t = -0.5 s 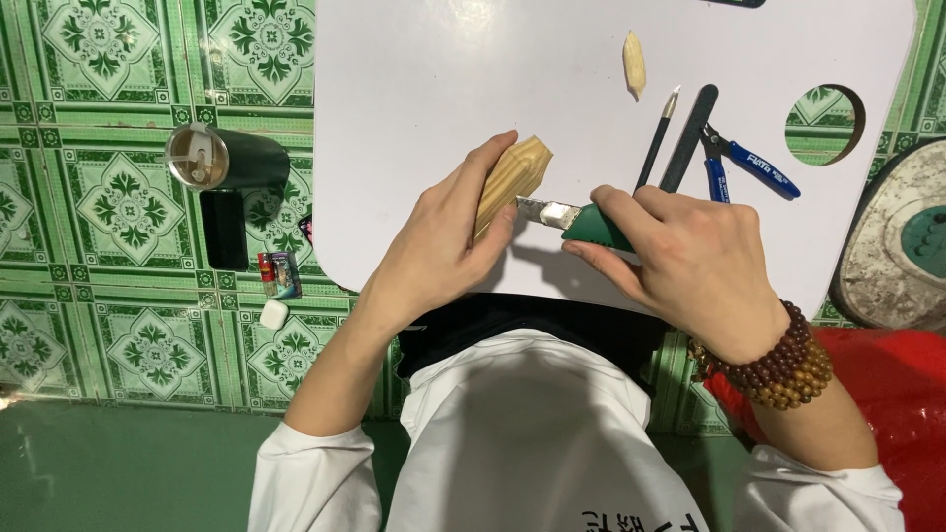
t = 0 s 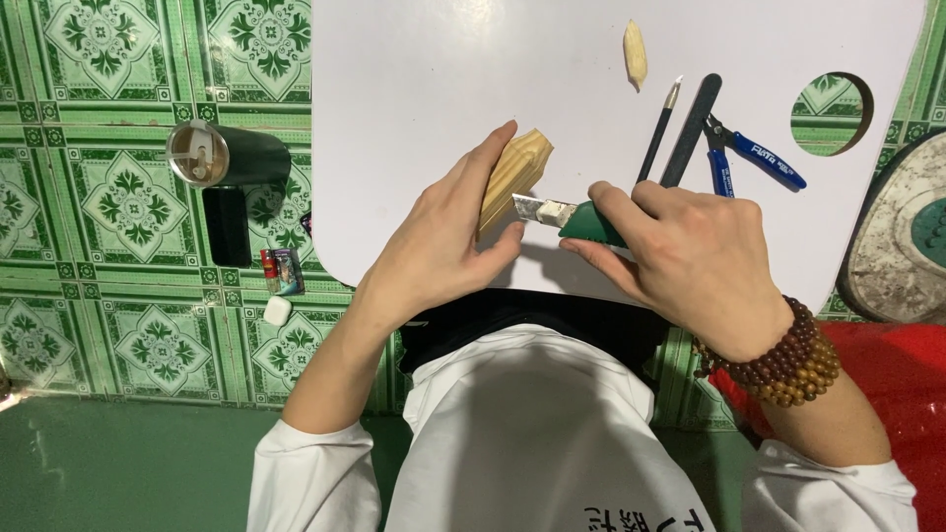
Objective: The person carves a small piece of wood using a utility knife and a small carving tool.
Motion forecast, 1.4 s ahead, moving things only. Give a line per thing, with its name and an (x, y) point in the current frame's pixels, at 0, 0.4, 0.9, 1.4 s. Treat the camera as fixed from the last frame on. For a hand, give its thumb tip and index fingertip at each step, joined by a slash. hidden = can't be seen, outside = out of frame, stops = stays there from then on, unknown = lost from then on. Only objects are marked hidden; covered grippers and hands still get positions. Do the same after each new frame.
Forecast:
left hand: (517, 224)/(511, 125) (534, 228)/(513, 126) (544, 227)/(518, 133) (553, 229)/(520, 149)

